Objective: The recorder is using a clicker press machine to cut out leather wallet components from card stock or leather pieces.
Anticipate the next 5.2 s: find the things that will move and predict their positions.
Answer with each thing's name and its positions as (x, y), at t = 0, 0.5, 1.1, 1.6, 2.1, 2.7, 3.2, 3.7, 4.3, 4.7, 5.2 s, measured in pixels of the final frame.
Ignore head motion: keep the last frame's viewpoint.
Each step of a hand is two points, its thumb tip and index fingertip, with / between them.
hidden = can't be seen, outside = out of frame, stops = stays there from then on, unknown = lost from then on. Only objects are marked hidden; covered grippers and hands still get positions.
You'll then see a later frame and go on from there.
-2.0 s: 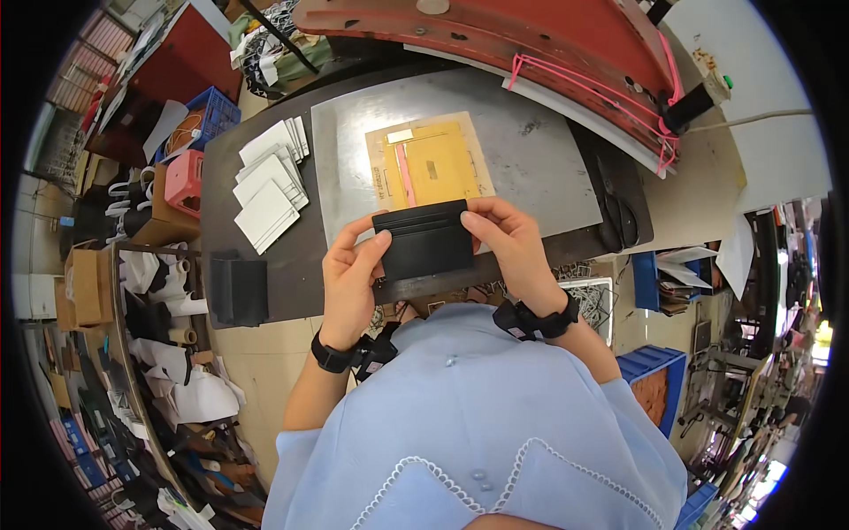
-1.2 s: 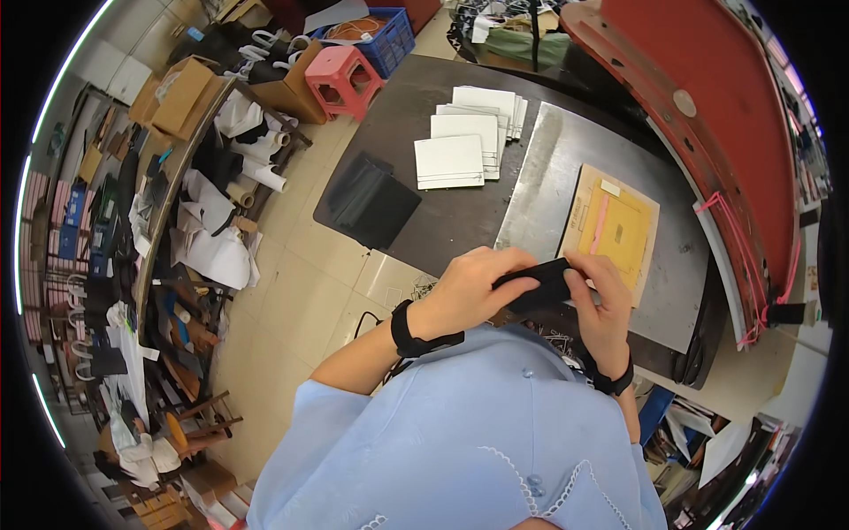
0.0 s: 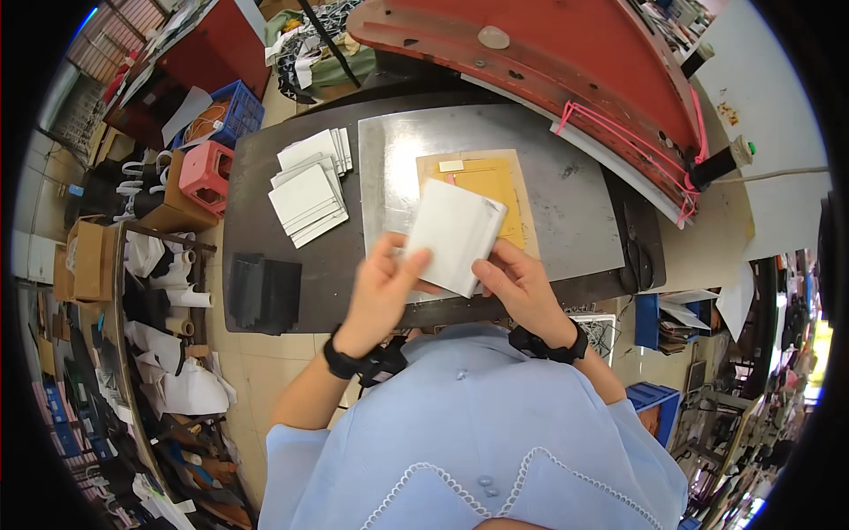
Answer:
white-backed black leather panel: (452, 237) (484, 207) stops
red press swing head: (570, 46) (570, 46) (570, 46) (570, 46) (570, 46) (570, 46) (570, 46) (570, 46) (570, 46) (570, 67) (575, 67)
left hand: (425, 251)/(424, 246) (447, 234)/(446, 207) (459, 239)/(459, 204) (456, 230)/(459, 201) (457, 231)/(459, 197) (460, 241)/(467, 199) (462, 243)/(473, 205) (475, 233)/(484, 197) (477, 230)/(487, 191) (475, 216)/(480, 171) (460, 306)/(470, 286)
right hand: (481, 260)/(469, 256) (507, 213)/(510, 185) (500, 214)/(505, 184) (499, 213)/(505, 182) (499, 212)/(505, 179) (498, 211)/(505, 179) (498, 216)/(505, 183) (495, 233)/(497, 200) (516, 254)/(510, 232) (716, 153)/(726, 150) (696, 185)/(716, 174)

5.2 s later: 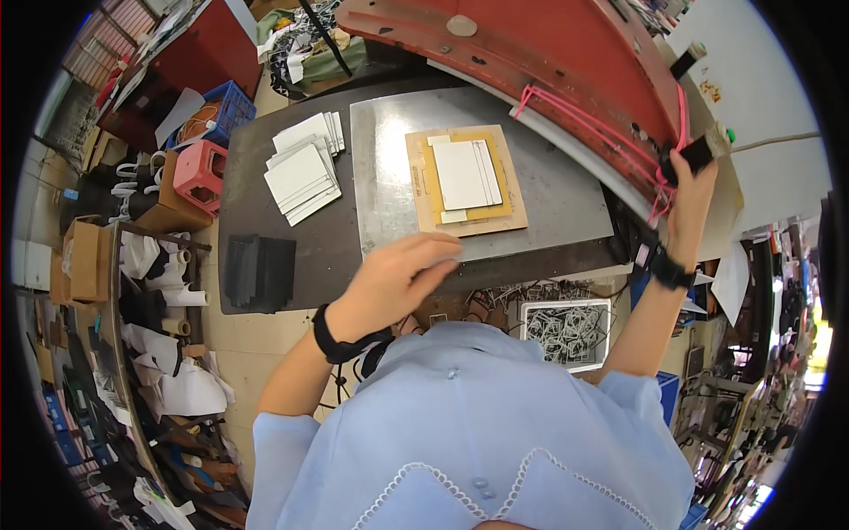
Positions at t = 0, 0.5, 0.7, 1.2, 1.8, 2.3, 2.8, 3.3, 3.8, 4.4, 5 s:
white-backed black leather panel: (466, 175) (466, 175) (466, 175) (466, 175) (466, 175) (466, 175) (466, 175) (467, 174) (463, 179) (460, 179) (481, 159)
red press swing head: (550, 46) (534, 100) (506, 109) (485, 119) (486, 127) (527, 93) (545, 54) (539, 31) stops
thin white offcut frame: hidden hidden hidden hidden hidden hidden hidden (497, 182) (510, 254) hidden hidden
left hand: (448, 267)/(457, 247) (559, 319)/(561, 182) (498, 313)/(458, 198) (280, 264)/(340, 218) (266, 304)/(350, 223) (560, 297)/(576, 202) (443, 175)/(425, 165) (468, 181)/(457, 176) (449, 178)/(426, 149) (429, 173)/(424, 154) (439, 174)/(453, 155)
right hand: (676, 150)/(696, 140) (740, 167)/(740, 152) (735, 146)/(711, 114) (712, 168)/(683, 155) (721, 168)/(683, 129) (737, 156)/(727, 136) (730, 179)/(700, 145) (551, 176)/(553, 144) (548, 246)/(532, 239) (615, 273)/(619, 261) (522, 220)/(517, 211)

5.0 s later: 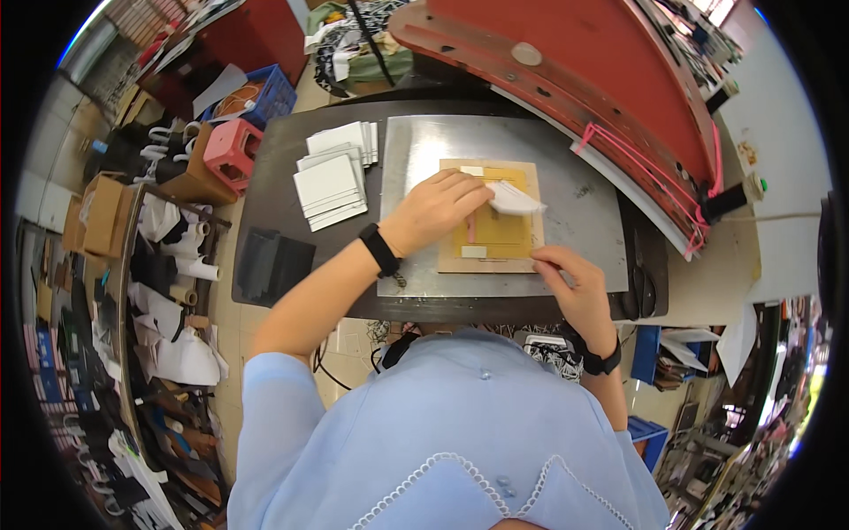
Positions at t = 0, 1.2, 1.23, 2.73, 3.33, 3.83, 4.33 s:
white-backed black leather panel: (511, 199) (273, 249) (271, 247) (279, 250) stops
white-backed black leather panel: (328, 188) (326, 192) (327, 200) (493, 215) stops
left hand: (467, 206)/(484, 189) (302, 258)/(269, 224) (302, 257)/(266, 222) (468, 245)/(473, 206) (463, 241)/(471, 201) (466, 241)/(473, 200) (475, 239)/(488, 204)
right hand: (541, 266)/(538, 256) (352, 193)/(355, 176) (349, 195)/(354, 181) (510, 226)/(522, 197) (515, 232)/(523, 206) (513, 232)/(513, 215) (505, 235)/(507, 208)

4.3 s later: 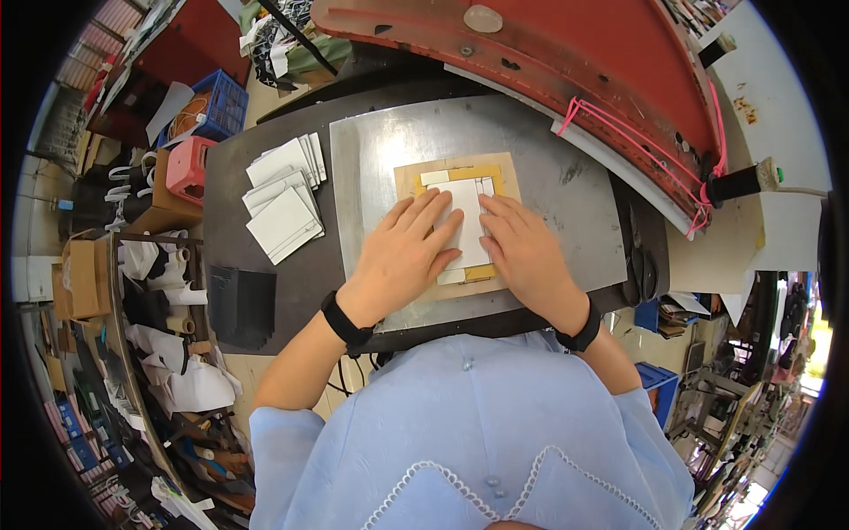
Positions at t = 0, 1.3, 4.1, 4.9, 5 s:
red press swing head: (564, 40) (564, 40) (517, 223) (503, 211) (504, 214)
left hand: (451, 252)/(459, 213) (462, 253)/(465, 210) (203, 454)/(296, 337) (271, 426)/(336, 369) (261, 434)/(335, 371)
right hand: (485, 243)/(483, 214) (478, 274)/(483, 236) (796, 390)/(819, 322) (749, 260)/(715, 222) (753, 262)/(718, 218)

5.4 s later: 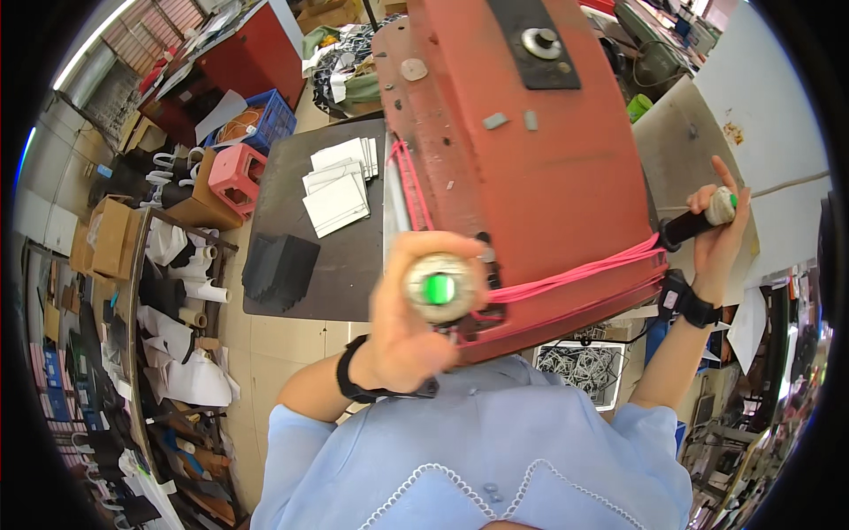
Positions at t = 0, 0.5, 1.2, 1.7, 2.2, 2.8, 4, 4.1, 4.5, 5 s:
white-backed black leather panel: hidden (493, 211) (490, 208) (510, 223) (495, 236) (491, 239) (299, 262) (297, 265) (294, 272) (294, 272)
white-backed black leather panel: (336, 205) (336, 205) (336, 205) (336, 205) (336, 205) (336, 205) (336, 205) (336, 205) (337, 204) (475, 239)
red press swing head: (524, 159) (565, 131) (573, 76) stops
thin white offcut frame: hidden hidden hidden hidden (521, 245) (483, 289) hidden hidden hidden hidden
left hand: (456, 352)/(467, 234) (505, 299)/(519, 273) (485, 238)/(494, 224) (492, 247)/(502, 215) (478, 237)/(476, 210) (451, 200)/(470, 211) (291, 259)/(281, 238) (286, 246)/(273, 223) (325, 219)/(315, 194) (451, 251)/(457, 244)
right hand: (748, 188)/(712, 158) (726, 249)/(681, 207) (654, 203)/(662, 185) (526, 214)/(515, 224) (531, 229)/(534, 207) (511, 263)/(507, 260) (563, 289)/(561, 274) (547, 280)/(544, 265) (516, 278)/(512, 268) (502, 255)/(495, 246)

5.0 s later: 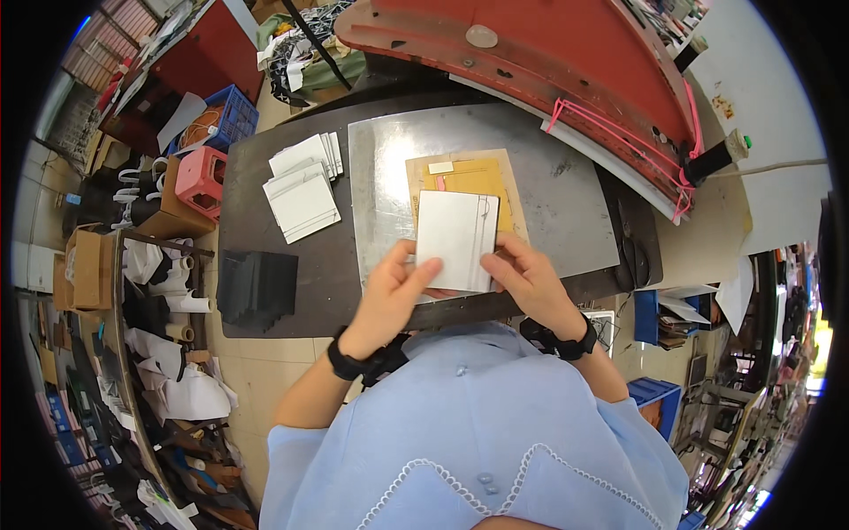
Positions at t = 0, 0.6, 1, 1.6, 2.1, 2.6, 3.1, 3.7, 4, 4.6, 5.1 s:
white-backed black leather panel: (456, 241) (479, 210) (475, 208) (470, 208) (470, 208) (469, 208) (470, 207) (468, 206) (471, 205) (475, 206) (476, 210)
left hand: (431, 258)/(436, 247) (439, 233)/(438, 209) (444, 237)/(444, 212) (451, 243)/(452, 199) (450, 242)/(449, 198) (445, 239)/(448, 196) (456, 235)/(462, 202) (469, 239)/(472, 195) (468, 237)/(476, 195) (472, 228)/(477, 183) (431, 285)/(431, 243)
right hand: (488, 257)/(479, 245) (502, 212)/(501, 192) (496, 214)/(499, 190) (493, 214)/(496, 189) (494, 214)/(497, 189) (496, 223)/(497, 200) (494, 225)/(491, 205) (486, 242)/(488, 201) (495, 263)/(497, 234) (715, 149)/(730, 150) (704, 156)/(717, 151)

